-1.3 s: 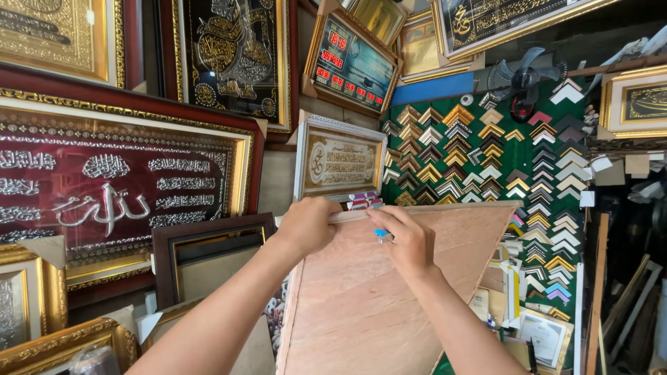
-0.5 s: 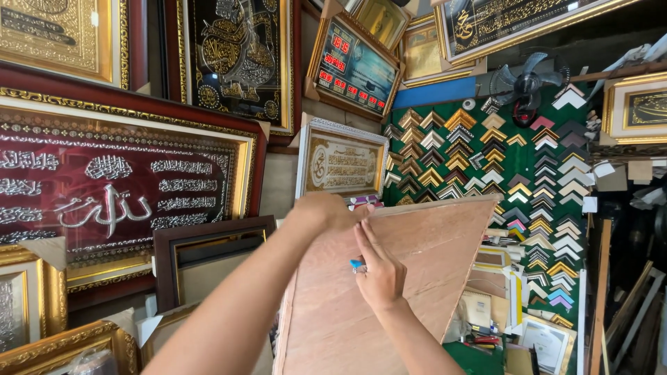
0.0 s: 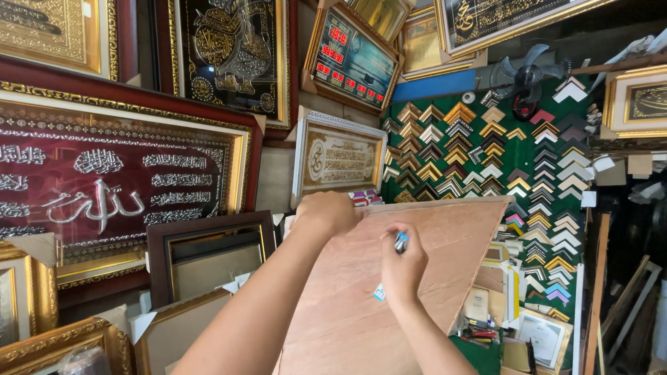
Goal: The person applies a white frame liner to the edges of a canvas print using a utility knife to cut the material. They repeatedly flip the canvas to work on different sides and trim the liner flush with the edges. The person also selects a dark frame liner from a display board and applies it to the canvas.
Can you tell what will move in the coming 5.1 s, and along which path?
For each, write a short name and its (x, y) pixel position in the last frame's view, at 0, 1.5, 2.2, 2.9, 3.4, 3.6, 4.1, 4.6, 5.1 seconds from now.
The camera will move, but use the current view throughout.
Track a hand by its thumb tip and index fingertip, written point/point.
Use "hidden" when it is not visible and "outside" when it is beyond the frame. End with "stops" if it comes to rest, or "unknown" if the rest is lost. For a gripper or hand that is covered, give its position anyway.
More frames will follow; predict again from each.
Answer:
plywood board covered with a landscape canvas: (377, 292) (382, 300) (398, 302) (394, 296) (394, 296) (395, 300) stops
blue and silver stapler: (392, 262) (378, 226) (420, 216) (391, 211) (354, 224) (356, 226) stops
left hand: (363, 210)/(343, 216) (373, 221)/(355, 222) (394, 220)/(368, 224) (330, 222)/(328, 203) (331, 226)/(319, 200) (335, 226)/(318, 201) (342, 219)/(341, 201) (334, 221)/(336, 204) (321, 219)/(328, 197)
right hand: (392, 235)/(389, 228) (371, 236)/(383, 240) (399, 225)/(398, 203) (369, 220)/(371, 195) (337, 224)/(337, 207) (340, 215)/(337, 208) (333, 221)/(333, 207) (332, 218)/(333, 214) (340, 212)/(339, 212)

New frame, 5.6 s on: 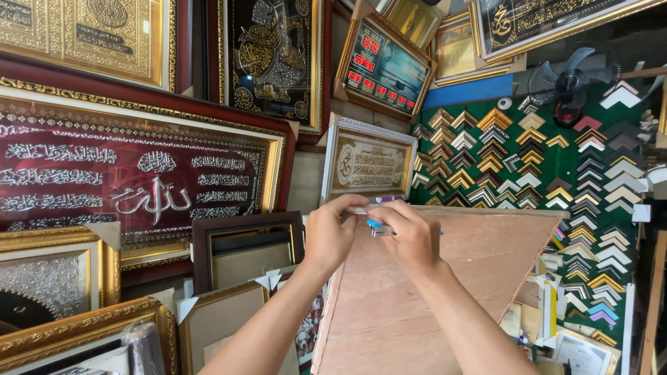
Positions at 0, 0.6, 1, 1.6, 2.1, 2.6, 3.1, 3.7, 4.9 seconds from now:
plywood board covered with a landscape canvas: (419, 296) (413, 292) (414, 293) (413, 297) (398, 302) (427, 338) outside outside outside
blue and silver stapler: (382, 228) (359, 257) (389, 236) (367, 215) (369, 217) (470, 311) outside hidden hidden
left hand: (354, 216)/(368, 201) (358, 212)/(356, 206) (351, 214)/(346, 206) (353, 214)/(348, 206) (346, 220)/(351, 210) (388, 253)/(394, 245) outside unknown
right hand: (375, 214)/(369, 217) (365, 250)/(356, 230) (381, 223)/(384, 224) (360, 222)/(371, 229) (357, 222)/(375, 229) (462, 280)/(466, 265) outside unknown

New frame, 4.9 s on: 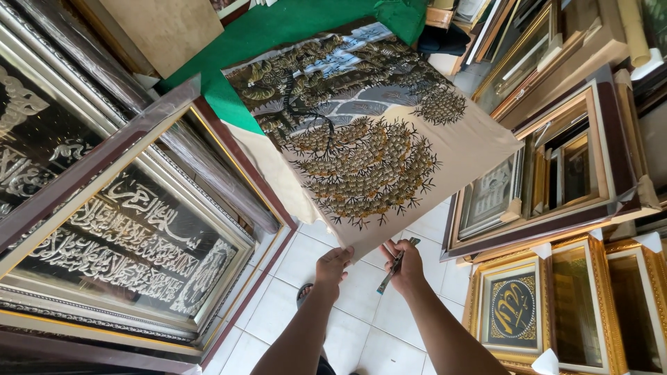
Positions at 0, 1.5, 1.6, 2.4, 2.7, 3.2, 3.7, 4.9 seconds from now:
plywood board covered with a landscape canvas: (367, 125) outside outside outside outside outside outside outside
blue and silver stapler: (396, 266) outside outside outside outside outside outside outside
left hand: (351, 248)/(351, 252) outside outside outside outside outside outside outside
right hand: (395, 246)/(401, 246) outside outside outside outside outside outside outside

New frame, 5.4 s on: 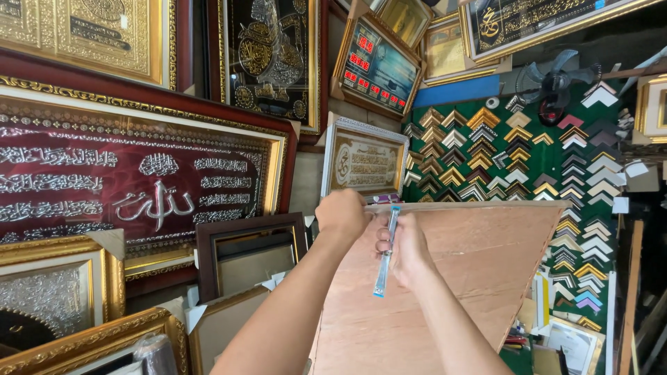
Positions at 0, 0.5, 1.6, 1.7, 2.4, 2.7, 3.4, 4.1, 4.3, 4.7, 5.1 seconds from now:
plywood board covered with a landscape canvas: (422, 292) (438, 300) (433, 290) (432, 288) (435, 294) (438, 296) (420, 299) (447, 312) (445, 303) (464, 270) (440, 273)
blue and silver stapler: (387, 251) (388, 233) (380, 234) (376, 233) (383, 222) (376, 223) (382, 216) (479, 224) (471, 220) (494, 191) (424, 197)
left hand: (368, 217)/(364, 207) (377, 220)/(372, 212) (364, 217)/(357, 214) (364, 220)/(357, 214) (358, 212)/(352, 206) (362, 214)/(355, 209) (369, 217)/(363, 216) (362, 220)/(365, 213) (376, 220)/(378, 213) (412, 191)/(416, 180) (395, 201)/(397, 193)
right hand: (396, 214)/(383, 220) (386, 226)/(381, 212) (372, 218)/(373, 215) (371, 220)/(371, 215) (378, 227)/(381, 223) (371, 231)/(378, 224) (377, 222)/(388, 228) (462, 234)/(476, 222) (460, 229)/(462, 209) (479, 204)/(482, 187) (415, 201)/(414, 190)

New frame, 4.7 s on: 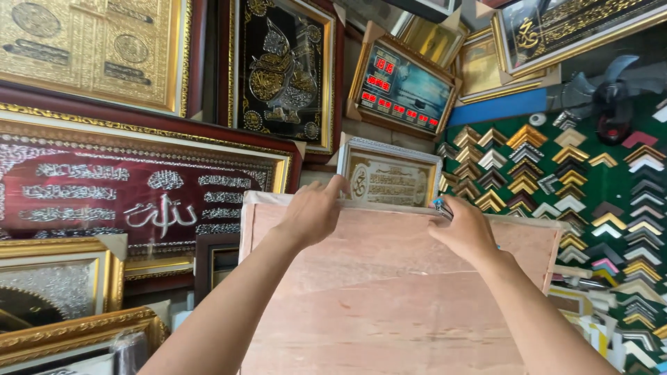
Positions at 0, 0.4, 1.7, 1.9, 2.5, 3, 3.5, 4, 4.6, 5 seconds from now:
plywood board covered with a landscape canvas: (394, 302) (362, 303) (335, 288) (338, 286) (336, 283) (332, 283) (332, 285) (322, 286) (337, 292) (338, 293)
blue and silver stapler: (444, 210) (353, 214) (334, 210) (330, 212) (326, 221) (324, 215) (322, 208) (324, 208) (404, 215) (391, 215)
left hand: (336, 207)/(341, 195) (320, 217)/(322, 208) (308, 206)/(307, 207) (308, 206)/(306, 204) (314, 199)/(305, 206) (307, 205)/(308, 205) (310, 206)/(308, 207) (310, 211)/(309, 210) (320, 207)/(316, 205) (301, 207)/(294, 211)
right hand: (423, 225)/(433, 206) (343, 218)/(341, 206) (319, 212)/(318, 203) (320, 211)/(318, 206) (321, 213)/(316, 210) (320, 218)/(323, 219) (317, 215)/(329, 219) (330, 223)/(334, 221) (389, 224)/(395, 222) (382, 221)/(383, 203)

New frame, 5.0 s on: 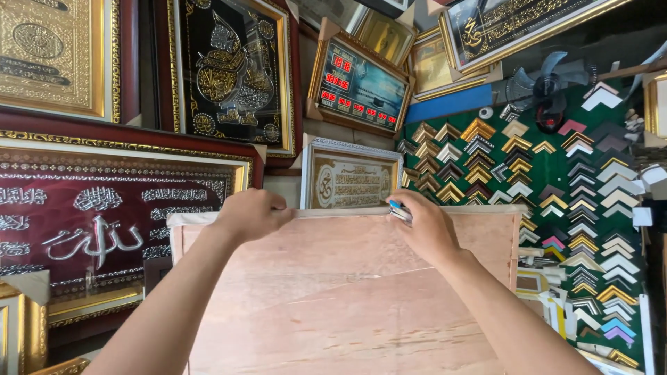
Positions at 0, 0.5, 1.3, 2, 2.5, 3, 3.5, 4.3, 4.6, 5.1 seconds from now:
plywood board covered with a landscape canvas: (349, 310) (347, 307) (349, 297) (357, 302) (357, 302) (347, 297) (344, 288) (347, 285) (357, 282) (369, 286)
blue and silver stapler: (400, 213) (414, 211) (516, 220) (508, 225) (489, 222) (479, 223) (484, 212) (476, 211) (543, 224) (509, 212)
left hand: (294, 212)/(284, 217) (360, 226)/(358, 210) (437, 223)/(435, 212) (459, 218)/(459, 214) (459, 216)/(461, 214) (464, 210)/(455, 212) (462, 209)/(456, 209) (467, 209)/(463, 208) (471, 206)/(460, 208) (485, 221)/(483, 203)
right hand: (390, 220)/(389, 199) (401, 217)/(401, 205) (500, 223)/(504, 213) (490, 225)/(496, 216) (482, 218)/(477, 212) (481, 223)/(477, 215) (477, 215)/(481, 216) (482, 225)/(484, 227) (531, 230)/(531, 231) (497, 216)/(501, 205)

